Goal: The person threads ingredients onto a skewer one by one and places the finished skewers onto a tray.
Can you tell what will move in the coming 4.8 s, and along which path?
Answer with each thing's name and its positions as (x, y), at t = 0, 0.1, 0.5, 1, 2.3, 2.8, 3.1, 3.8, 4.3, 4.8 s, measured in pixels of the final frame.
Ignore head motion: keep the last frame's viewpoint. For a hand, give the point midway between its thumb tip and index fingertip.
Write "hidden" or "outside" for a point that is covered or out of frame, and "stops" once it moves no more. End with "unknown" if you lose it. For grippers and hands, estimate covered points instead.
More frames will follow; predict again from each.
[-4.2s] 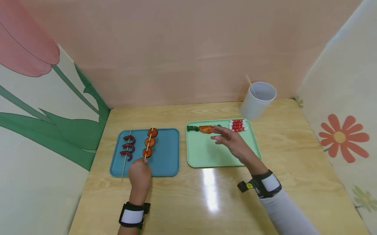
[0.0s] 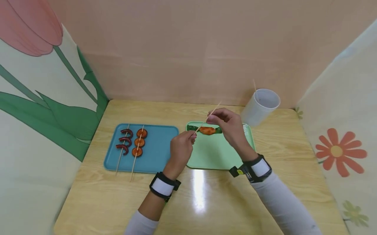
thin wooden skewer: (206, 121) (202, 121) (196, 134) (195, 137) (194, 137) (190, 140) (192, 131) (183, 134) (181, 133) (183, 135)
green pepper piece: (219, 131) (219, 131) (219, 130) (219, 130) (207, 125) (203, 126) (184, 142) (177, 145) stops
orange toy chicken wing: (207, 131) (207, 131) (207, 131) (207, 131) (207, 131) (207, 131) (207, 131) (207, 131) (202, 130) (207, 122)
left hand: (204, 133) (199, 136) (192, 150) (191, 153) (192, 151) (191, 150) (193, 147) (185, 149) (181, 150) (184, 152)
right hand: (220, 116) (220, 119) (228, 131) (226, 132) (214, 127) (209, 128) (194, 142) (209, 129) (215, 130) (216, 122)

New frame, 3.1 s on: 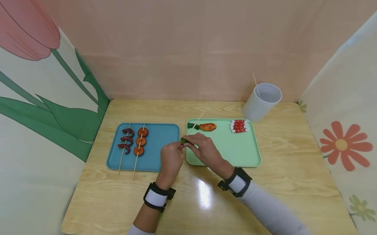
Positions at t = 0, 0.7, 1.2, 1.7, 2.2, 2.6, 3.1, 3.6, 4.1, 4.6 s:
thin wooden skewer: (192, 129) (183, 132) (181, 132) (183, 133) (195, 134) (195, 134) (194, 135) (191, 134) (193, 132) hidden
green pepper piece: (184, 140) (177, 144) (174, 145) (176, 146) (185, 148) (185, 148) (188, 145) (187, 143) (188, 140) hidden
orange toy chicken wing: (208, 127) (208, 127) (202, 128) (207, 120) (209, 109) (209, 109) (205, 111) (192, 124) (193, 121) hidden
left hand: (193, 145) (185, 148) (182, 149) (184, 150) (193, 151) (194, 151) (195, 148) (195, 147) (196, 145) unknown
right hand: (194, 140) (210, 127) (216, 127) (216, 119) (220, 105) (220, 105) (215, 108) (203, 121) (205, 116) unknown

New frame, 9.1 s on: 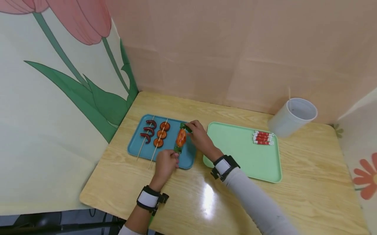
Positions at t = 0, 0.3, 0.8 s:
thin wooden skewer: (180, 144) (174, 142) (173, 140)
green pepper piece: (178, 149) (173, 147) (172, 143)
orange toy chicken wing: (181, 138) (176, 137) (175, 132)
green pepper piece: (186, 127) (178, 127) (177, 123)
left hand: (187, 156) (183, 151) (180, 147)
right hand: (196, 129) (189, 128) (187, 125)

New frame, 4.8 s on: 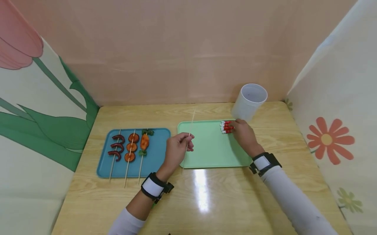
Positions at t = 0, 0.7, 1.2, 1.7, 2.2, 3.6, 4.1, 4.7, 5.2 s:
thin wooden skewer: (190, 131) (193, 138) (201, 140) (201, 139) (200, 139) (198, 133) (197, 133) (193, 132) (194, 133)
red and white crab stick: (229, 132) (225, 129) (215, 122) (212, 122) (210, 123) (192, 140) stops
left hand: (203, 137) (204, 147) (208, 150) (207, 150) (207, 148) (204, 145) (201, 146) (198, 145) (198, 146)
right hand: (241, 128) (237, 130) (225, 123) (222, 125) (220, 125) (203, 142) (209, 135) (237, 128) (236, 126)

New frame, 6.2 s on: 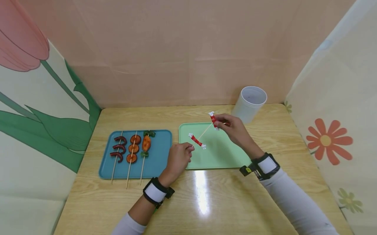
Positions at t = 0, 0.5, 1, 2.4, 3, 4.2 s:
red and white crab stick: (214, 121) (215, 120) (214, 120) (195, 137) (192, 139) (199, 140)
red and white crab stick: hidden hidden hidden hidden (227, 127) (211, 122)
right hand: (224, 121) (225, 120) (224, 120) (230, 121) (240, 127) (223, 124)

